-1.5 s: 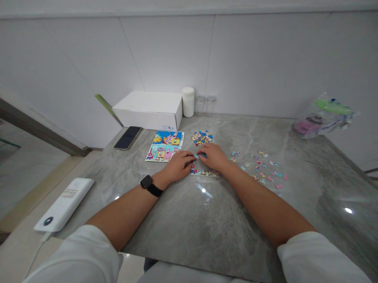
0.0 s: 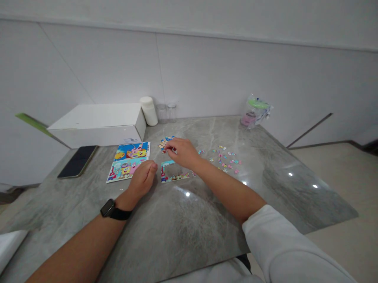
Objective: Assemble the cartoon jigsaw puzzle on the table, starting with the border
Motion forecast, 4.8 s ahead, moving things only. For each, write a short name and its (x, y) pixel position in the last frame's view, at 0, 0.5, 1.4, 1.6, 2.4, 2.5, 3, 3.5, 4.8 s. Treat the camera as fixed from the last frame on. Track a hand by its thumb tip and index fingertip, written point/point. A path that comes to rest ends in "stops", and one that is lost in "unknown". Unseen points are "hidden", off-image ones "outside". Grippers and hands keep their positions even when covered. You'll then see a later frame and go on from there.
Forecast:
left hand: (157, 164)/(156, 174) (155, 164)/(160, 159) (160, 166)/(161, 159) (160, 167)/(161, 159) (160, 168)/(163, 161) stops
right hand: (170, 149)/(167, 150) (201, 132)/(197, 132) (214, 152)/(213, 152) (218, 146)/(216, 146) (221, 146)/(219, 145) (221, 146)/(220, 146) (217, 150)/(216, 147) (213, 160)/(212, 156) (214, 166)/(215, 163)

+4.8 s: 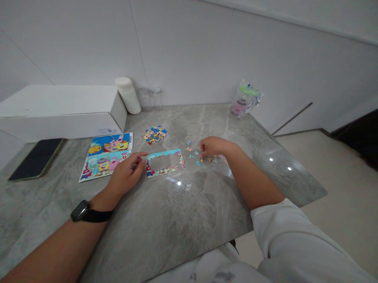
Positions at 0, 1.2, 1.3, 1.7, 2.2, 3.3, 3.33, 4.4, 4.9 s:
pinkish jigsaw piece: hidden hidden hidden (217, 157) (218, 160) (170, 159) (170, 159) (168, 161) (179, 161)
left hand: (145, 162)/(148, 156) (146, 162)/(148, 156) (146, 163)/(149, 156) (146, 163)/(149, 156) (147, 164)/(151, 157) (170, 163)/(168, 162) (170, 163)/(168, 162) (165, 160)/(167, 164) (173, 171)/(174, 169)
right hand: (203, 157)/(204, 154) (220, 162)/(214, 160) (219, 162)/(215, 159) (219, 163)/(217, 162) (222, 166)/(219, 165) (173, 161)/(168, 153) (173, 161)/(168, 154) (170, 162)/(168, 160) (182, 160)/(181, 162)

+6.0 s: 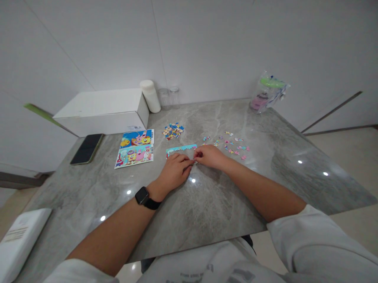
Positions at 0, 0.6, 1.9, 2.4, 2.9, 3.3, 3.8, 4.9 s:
left hand: (191, 167)/(196, 164) (191, 168)/(196, 164) (169, 166)/(169, 156) (167, 168)/(168, 159) (167, 168)/(169, 157) (167, 166)/(169, 154) (168, 163)/(171, 152) (198, 183)/(197, 184)
right hand: (196, 159)/(195, 160) (200, 157)/(200, 157) (199, 161)/(195, 154) (198, 164)/(194, 156) (198, 164)/(193, 154) (198, 165)/(190, 150) (197, 163)/(191, 150) (251, 123)/(248, 122)

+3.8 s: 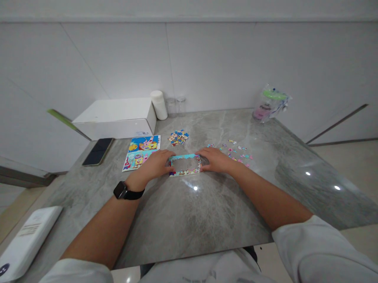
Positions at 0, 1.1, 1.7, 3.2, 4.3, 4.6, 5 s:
left hand: (173, 168)/(176, 157) (201, 189)/(200, 190) (206, 201)/(198, 202) stops
right hand: (201, 170)/(195, 156) (254, 132)/(251, 131) (252, 148)/(249, 146) (227, 161)/(227, 159) (240, 149)/(235, 148) (242, 147)/(238, 147) (238, 156)/(237, 156)

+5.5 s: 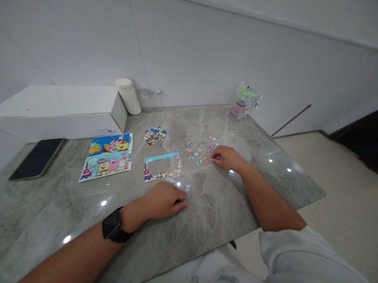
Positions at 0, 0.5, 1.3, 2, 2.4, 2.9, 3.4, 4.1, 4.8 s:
yellow and pink jigsaw piece: (212, 160) (210, 162) (166, 148) (157, 159) (159, 164) (161, 165) (161, 165) (160, 164) (161, 170)
left hand: (185, 205)/(177, 207) (186, 205)/(177, 206) (166, 164)/(162, 172) (156, 156)/(156, 163) (163, 162)/(161, 168) (162, 161)/(160, 170) (163, 165)/(161, 170) (162, 164)/(159, 170) (164, 177)/(159, 173)
right hand: (213, 160)/(213, 160) (212, 164)/(211, 163) (171, 144)/(177, 143) (163, 154)/(168, 156) (163, 162)/(164, 158) (164, 167)/(165, 163) (164, 165)/(166, 160) (163, 164)/(164, 161) (170, 166)/(166, 168)

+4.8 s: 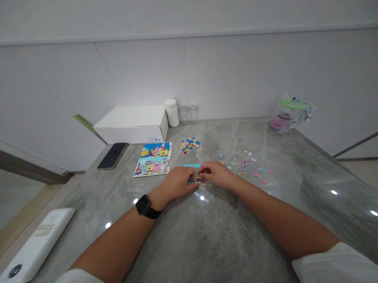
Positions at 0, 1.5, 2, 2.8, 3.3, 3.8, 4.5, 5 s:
turquoise jigsaw piece: hidden hidden (266, 170) (266, 170) (266, 170) (265, 166) (259, 163) (216, 157)
left hand: (197, 186)/(192, 181) (200, 184)/(199, 182) (200, 176)/(194, 184) (197, 174)/(190, 183) (195, 171)/(188, 180) (195, 171)/(187, 180) (172, 153)/(174, 164) (181, 158)/(180, 166)
right hand: (203, 176)/(199, 176) (220, 151)/(218, 151) (248, 145)/(245, 145) (271, 156)/(269, 154) (271, 170)/(269, 166) (259, 169)/(261, 165) (261, 167)/(260, 164) (217, 158)/(218, 153)

